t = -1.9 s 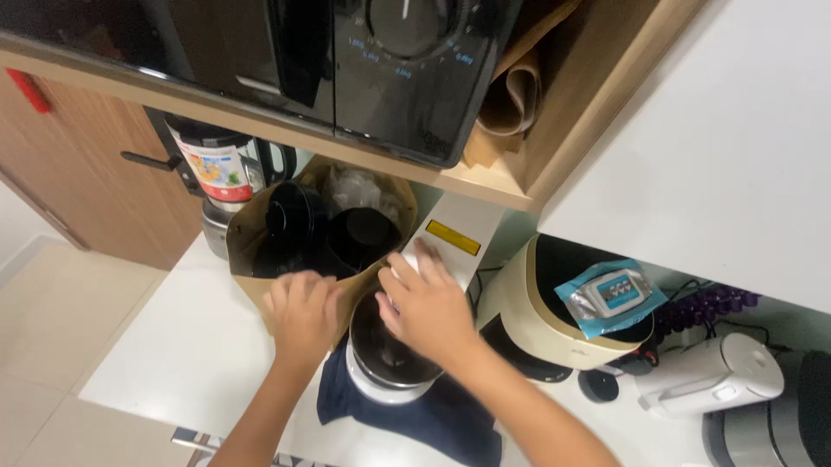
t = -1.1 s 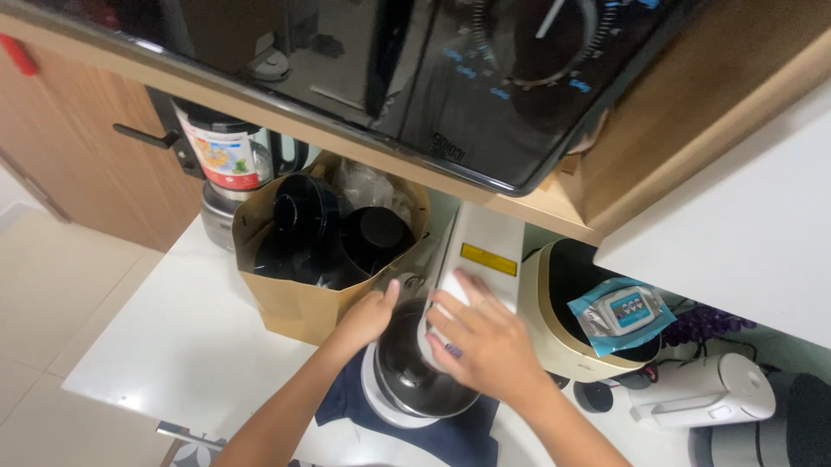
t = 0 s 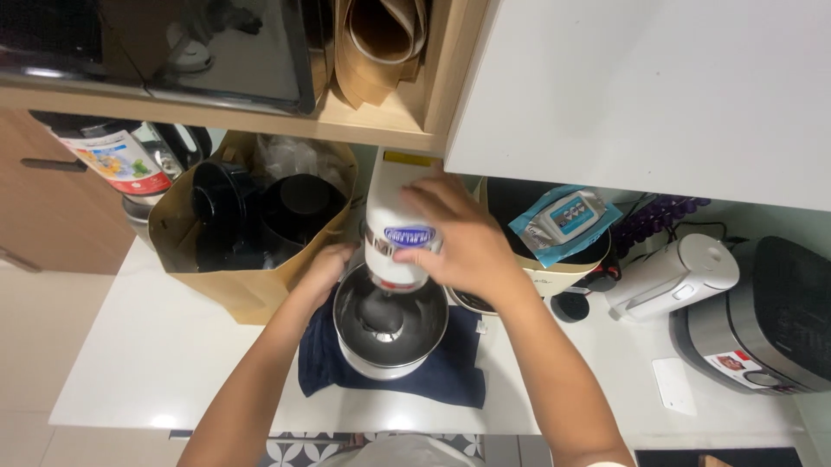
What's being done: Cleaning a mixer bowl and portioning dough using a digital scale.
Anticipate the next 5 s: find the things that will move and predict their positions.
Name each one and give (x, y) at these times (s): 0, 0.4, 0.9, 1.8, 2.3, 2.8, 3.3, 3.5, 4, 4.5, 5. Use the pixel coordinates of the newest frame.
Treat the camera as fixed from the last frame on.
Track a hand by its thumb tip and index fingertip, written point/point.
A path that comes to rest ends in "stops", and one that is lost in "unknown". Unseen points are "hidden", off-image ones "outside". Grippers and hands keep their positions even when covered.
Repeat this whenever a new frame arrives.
white stand mixer: (401, 231) (416, 215) (413, 191) stops
steel mixing bowl: (390, 318) (390, 318) (390, 318) (355, 313) (382, 312) (396, 306) stops
white plastic dough scraper: (674, 385) (674, 385) (674, 385) (674, 385) (661, 386) (432, 329) (395, 276) (411, 304) (376, 272) (386, 282) (458, 309)
left hand: (352, 250)/(363, 246) (347, 329)/(330, 327) (345, 334)/(343, 341) (318, 332)/(310, 341) (337, 331)/(330, 340) (410, 342)/(412, 326) (373, 301)/(379, 292) (384, 323)/(391, 315) (372, 267)/(359, 274) (375, 269)/(366, 275) (420, 342)/(430, 306)
right hand: (397, 262)/(406, 192) (410, 231)/(418, 160) (411, 188)/(421, 154) (611, 377)/(627, 390) (631, 388)/(663, 410) (439, 358)/(441, 334) (454, 355)/(458, 342) (459, 356)/(463, 344) (465, 320)/(462, 317) (460, 279)/(457, 272) (500, 291)/(498, 284)

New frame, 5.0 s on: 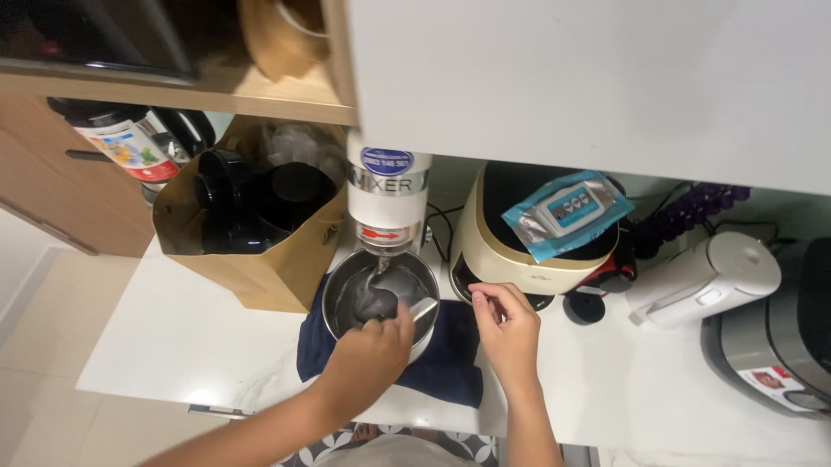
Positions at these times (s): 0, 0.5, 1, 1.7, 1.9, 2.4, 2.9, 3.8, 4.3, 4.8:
steel mixing bowl: (379, 298) (379, 298) (379, 298) (379, 298) (379, 298) (379, 298) (376, 310) (528, 459) outside (752, 442)
metal dough hook: (379, 269) (379, 269) (374, 263) (364, 258) (368, 254) (384, 303) (396, 291) (540, 414) (652, 420) (648, 393)
white plastic dough scraper: (421, 310) (405, 281) (297, 328) (252, 314) (250, 307) (301, 283) (340, 275) (514, 396) (654, 406) (655, 390)
dark dough lump: (375, 304) (375, 304) (375, 304) (375, 304) (375, 304) (375, 304) (367, 331) (496, 450) (616, 452) (625, 428)
left hand: (388, 341)/(400, 305) (390, 313)/(403, 274) (306, 336)/(304, 314) (278, 323)/(281, 309) (277, 321)/(280, 306) (319, 289)/(313, 292) (345, 290)/(344, 282) (479, 387)/(473, 382) (600, 398)/(593, 387) (605, 386)/(592, 387)
right hand: (474, 294)/(473, 287) (483, 298)/(481, 293) (388, 251)/(391, 247) (349, 239)/(406, 245) (345, 241)/(407, 245) (380, 320)/(407, 295) (404, 303)/(417, 285) (580, 449)/(563, 444) (688, 454)/(674, 449) (633, 382)/(646, 395)

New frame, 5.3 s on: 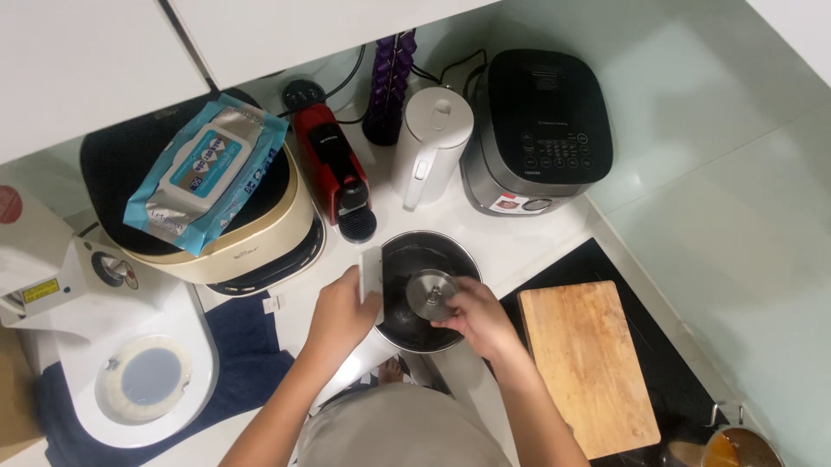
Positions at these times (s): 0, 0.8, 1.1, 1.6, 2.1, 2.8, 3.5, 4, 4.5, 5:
metal dough hook: (430, 294) (442, 302) (447, 309) (459, 306) (442, 312) (479, 293) (470, 276) (500, 265) (485, 268) (482, 263)
white plastic dough scraper: (370, 278) (391, 274) (396, 267) (387, 283) (384, 308) (419, 320) (417, 310) (390, 273) (371, 259) (386, 263)
dark dough lump: (405, 305) (409, 306) (405, 306) (411, 308) (410, 318) (405, 306) (411, 301) (413, 321) stops
left hand: (375, 292)/(367, 281) (390, 302)/(377, 278) (391, 261)/(385, 245) (392, 279)/(387, 263) (397, 302)/(392, 281) (391, 343)/(410, 319) (406, 326)/(410, 322) (385, 279)/(381, 267) (370, 258)/(366, 242) (384, 263)/(385, 251)
right hand: (451, 295)/(442, 283) (483, 285)/(459, 281) (494, 289)/(465, 297) (506, 286)/(481, 288) (483, 302)/(462, 302) (527, 286)/(500, 286) (522, 258)/(494, 267) (546, 262)/(543, 270) (526, 266)/(526, 276) (522, 262)/(521, 269)

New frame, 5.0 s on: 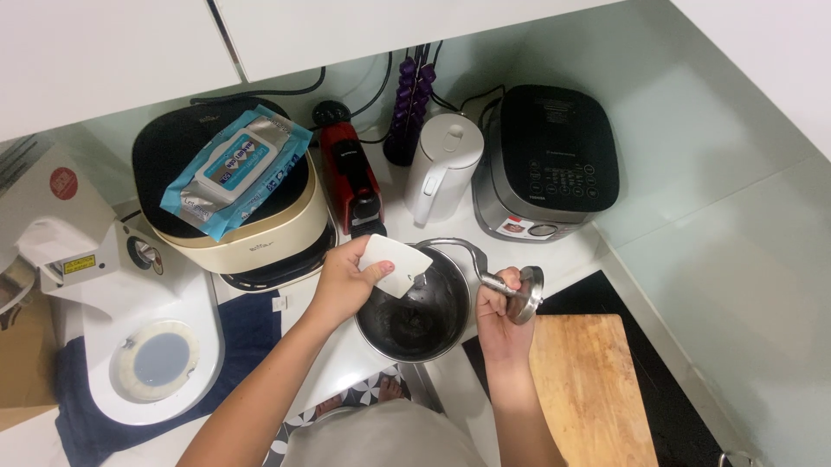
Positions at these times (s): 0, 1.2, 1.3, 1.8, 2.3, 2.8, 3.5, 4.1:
metal dough hook: (486, 275) (456, 344) (461, 331) (467, 315) (471, 297) (460, 319) (464, 326) (508, 344)
white plastic dough scraper: (393, 265) (427, 279) (399, 267) (413, 276) (417, 333) (410, 273) (425, 291) hidden
left hand: (392, 265)/(394, 254) (411, 321)/(419, 306) (387, 296)/(393, 277) (391, 296)/(397, 281) (393, 368)/(404, 338) (388, 293)/(403, 268) (408, 304)/(410, 299) (413, 298)/(406, 286)
right hand: (525, 277)/(524, 283) (482, 318)/(460, 320) (505, 328)/(478, 327) (479, 383)/(469, 374) (494, 358)/(481, 348) (489, 372)/(469, 364) (488, 368)/(472, 359) (547, 369)/(550, 367)

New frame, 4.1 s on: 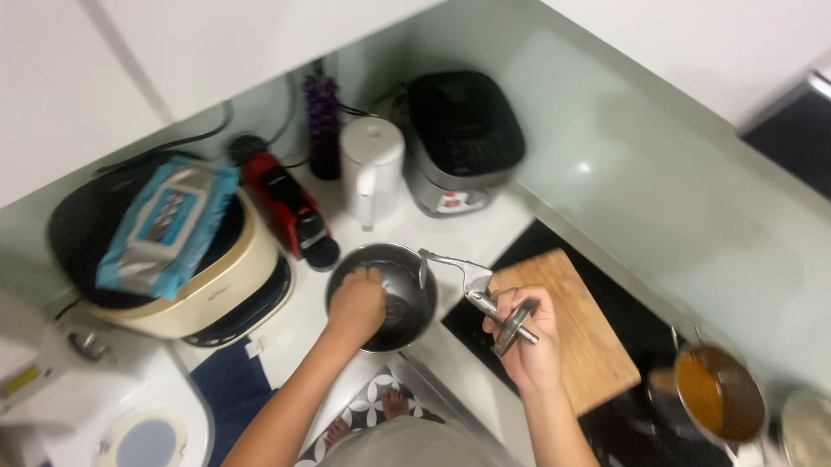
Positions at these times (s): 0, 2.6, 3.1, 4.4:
white stand mixer: (19, 350) (19, 350) outside outside
navy blue cloth: (231, 396) (231, 396) (224, 414) (393, 464)
left hand: (385, 295)/(376, 287) outside outside (28, 369)/outside

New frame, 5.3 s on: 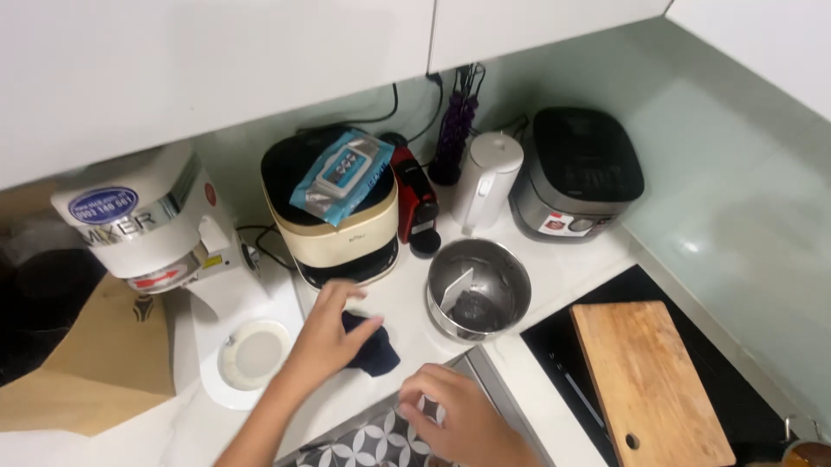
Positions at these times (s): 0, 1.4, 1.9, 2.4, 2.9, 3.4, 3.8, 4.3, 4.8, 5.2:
navy blue cloth: (369, 345) (345, 352) stops
white cabinet door: (221, 65) hidden outside outside hidden hidden hidden hidden hidden hidden
small yellow margarine tub: hidden outside outside (269, 179) (392, 396) (392, 341) (418, 315) (427, 299) (415, 311) (412, 314)
round yellow lid: hidden outside outside (260, 170) (384, 392) (383, 344) (370, 299) (370, 292) stops
right hand: (407, 410)/(408, 398) outside outside outside (386, 436)/(374, 348) (392, 377)/(379, 303) (413, 348)/(418, 283) (419, 332)/(427, 267) (408, 340)/(418, 288) (412, 342)/(409, 292)

